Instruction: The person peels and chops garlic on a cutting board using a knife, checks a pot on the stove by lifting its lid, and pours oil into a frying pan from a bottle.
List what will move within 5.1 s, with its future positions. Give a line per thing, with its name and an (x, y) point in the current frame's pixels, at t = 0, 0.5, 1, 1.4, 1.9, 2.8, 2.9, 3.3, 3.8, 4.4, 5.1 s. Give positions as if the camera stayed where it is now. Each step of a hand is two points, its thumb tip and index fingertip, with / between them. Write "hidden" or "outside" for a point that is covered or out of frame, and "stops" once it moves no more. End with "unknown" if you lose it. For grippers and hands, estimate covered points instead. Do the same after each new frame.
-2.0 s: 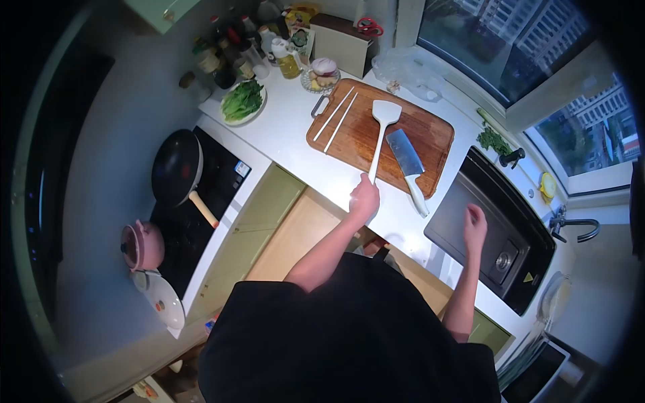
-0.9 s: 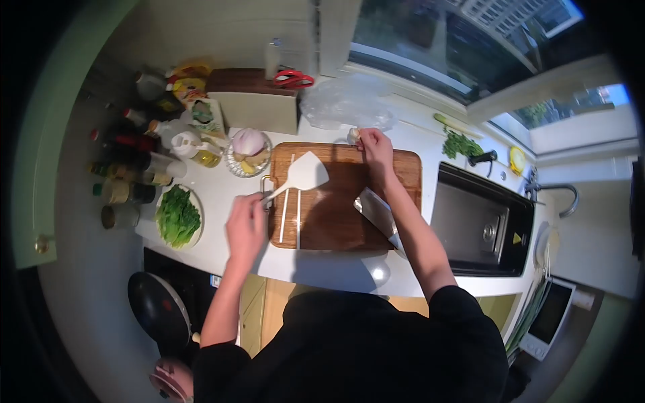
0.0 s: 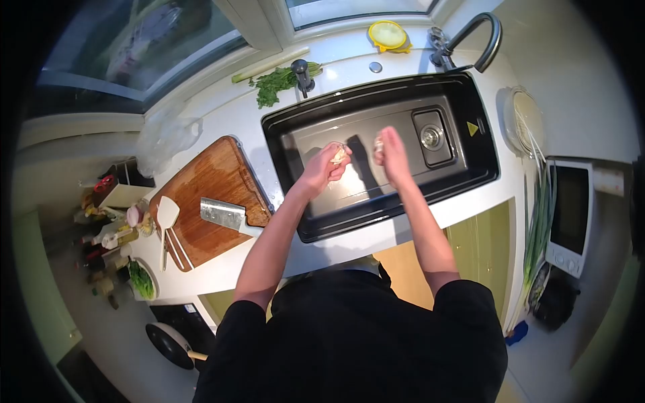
cleaver with white handle: (230, 216) (230, 216) (230, 216) (230, 216) (230, 216) (234, 209) (234, 209) (265, 185) (263, 218) (263, 221) (244, 221)
garlic clove: (339, 156) (351, 140) (382, 144) (377, 149) (311, 179) (219, 228) (219, 225) (235, 207) stops
left hand: (337, 144)/(347, 153) (355, 139)/(351, 137) (362, 148)/(357, 136) (382, 155)/(380, 142) (327, 157)/(324, 155) (203, 240)/(199, 238) (204, 238)/(198, 236) (178, 215)/(177, 209) (235, 182)/(220, 162) (234, 181)/(220, 158) (191, 223)/(187, 224)
right hand: (384, 131)/(379, 139) (360, 144)/(354, 134) (390, 147)/(389, 138) (383, 154)/(383, 147) (390, 151)/(391, 153) (249, 242)/(246, 231) (249, 236)/(248, 226) (274, 208)/(293, 212) (263, 220)/(284, 220) (262, 215)/(286, 220) (258, 225)/(278, 216)

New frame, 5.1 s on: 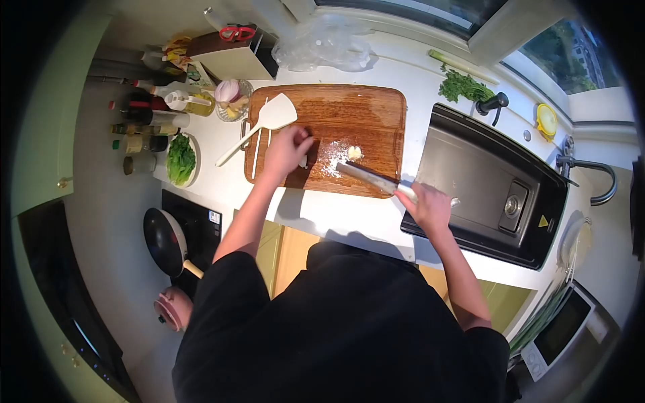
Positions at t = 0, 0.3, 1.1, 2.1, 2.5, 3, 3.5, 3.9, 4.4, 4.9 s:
cleaver with white handle: (372, 177) (378, 152) (353, 194) (351, 180) (376, 134) (363, 114) stops
peeled red onion: (228, 91) (228, 91) (228, 91) (228, 91) (228, 91) (228, 91) (198, 127) (207, 123) (233, 85) (232, 88)
garlic bulb: hidden hidden hidden hidden hidden hidden (207, 87) (214, 87) (254, 72) (338, 79)
garlic clove: (303, 161) (332, 159) hidden hidden (360, 143) stops
left hand: (312, 141)/(304, 138) (329, 160)/(328, 153) (355, 133)/(354, 109) (320, 113)/(327, 105) (287, 151)/(287, 142) (222, 108)/(206, 101) (206, 123)/(181, 121) (214, 122)/(192, 119) (239, 88)/(219, 77) (316, 87)/(316, 77)
right hand: (398, 194)/(418, 197) (395, 170)/(413, 177) (382, 195)/(398, 205) (375, 204)/(382, 203) (403, 174)/(410, 162) (383, 139)/(388, 124) (246, 86)/(248, 82) (231, 87)/(223, 85) (276, 86)/(288, 64) (358, 94)/(361, 81)

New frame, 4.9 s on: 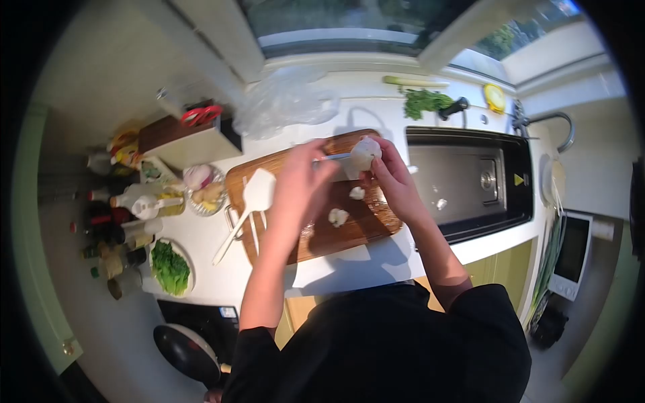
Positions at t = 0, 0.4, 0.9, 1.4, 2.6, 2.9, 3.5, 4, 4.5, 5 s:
garlic bulb: (365, 153) (509, 186) (513, 186) (526, 183) (483, 173) (469, 170) (206, 189) (199, 184) hidden hidden
garlic clove: (339, 217) (339, 217) (339, 217) (339, 217) (339, 217) (339, 217) (339, 217) (339, 217) (339, 217) (346, 204)
left hand: (331, 163)/(320, 149) (495, 190)/(486, 181) (502, 184)/(495, 184) (511, 176)/(509, 170) (440, 199)/(434, 198) (430, 168)/(428, 171) (190, 212)/(189, 214) (195, 213)/(184, 209) (185, 229)/(170, 224) (358, 212)/(355, 205)
right hand: (373, 158)/(364, 141) (503, 177)/(493, 178) (507, 180)/(498, 183) (516, 177)/(510, 177) (409, 190)/(405, 186) (473, 154)/(458, 150) (213, 187)/(217, 175) (212, 186)/(208, 163) (390, 150)/(390, 154) (464, 183)/(465, 164)

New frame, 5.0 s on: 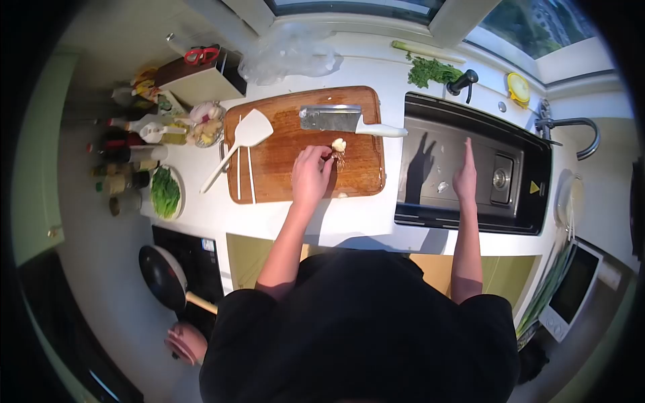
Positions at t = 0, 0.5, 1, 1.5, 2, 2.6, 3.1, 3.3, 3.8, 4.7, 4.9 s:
cleaver with white handle: (338, 119) (338, 119) (368, 83) (373, 187) (384, 179) (383, 178) (411, 180) (350, 108) (345, 116) stops
garlic clove: (329, 155) (314, 163) stops
left hand: (330, 159)/(327, 151) (347, 182)/(344, 180) (320, 149)/(319, 144) (349, 133)/(348, 121) (394, 138)/(391, 114) (385, 135)/(386, 117) (280, 161)/(276, 160) (317, 172)/(308, 171) (302, 168)/(299, 167) (304, 166)/(300, 167) (295, 163)/(292, 163)
right hand: (462, 163)/(466, 142) (380, 146)/(379, 124) (408, 107)/(408, 113) (396, 187)/(418, 204) (402, 179)/(420, 197) (400, 173)/(417, 190) (405, 174)/(413, 174) (375, 130)/(385, 119) (321, 173)/(312, 154) (315, 176)/(317, 164) (319, 174)/(321, 162)

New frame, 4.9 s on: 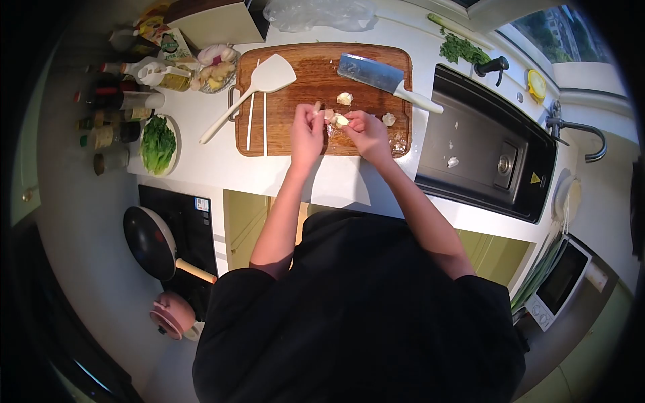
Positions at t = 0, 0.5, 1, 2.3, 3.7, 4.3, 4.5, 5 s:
left hand: (322, 113)/(318, 113) (410, 146)/(403, 140) (231, 278)/(239, 281) (202, 269)/(196, 273) (289, 238)/(283, 238) (352, 262)/(351, 259) (451, 240)/(454, 236) (466, 153)/(465, 144)
right hand: (344, 129)/(348, 117) (419, 136)/(414, 130) (489, 152)/(492, 146) (492, 172)/(494, 170) (426, 213)/(431, 208) (459, 180)/(466, 173) (457, 181)/(461, 174) (487, 161)/(491, 150)

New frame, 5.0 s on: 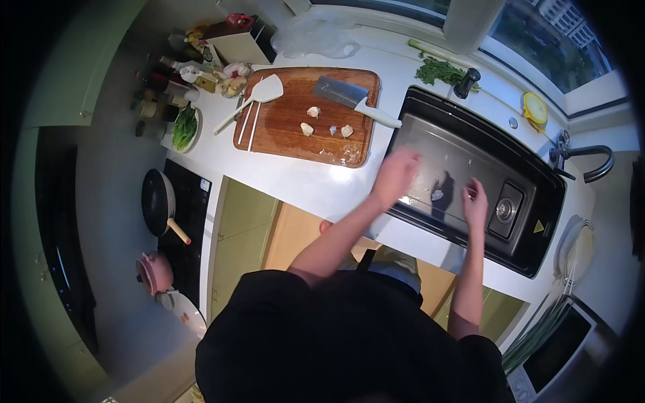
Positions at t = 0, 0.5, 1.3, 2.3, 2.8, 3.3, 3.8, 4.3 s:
garlic clove: (347, 131) (349, 132) (366, 131) (337, 127) stops
left hand: (416, 164)/(417, 155) (332, 132)/(330, 127) (360, 128)/(358, 124) (408, 144)/(417, 129) (305, 114)/(303, 107) (304, 106)/(303, 104) (306, 109)/(305, 108) (292, 106)/(291, 104)
right hand: (465, 190)/(472, 178) (345, 136)/(350, 126) (364, 134)/(368, 128) (397, 166)/(400, 159) (398, 143)/(398, 139) (309, 112)/(312, 107) (309, 118)/(315, 110) (311, 108)/(311, 107)

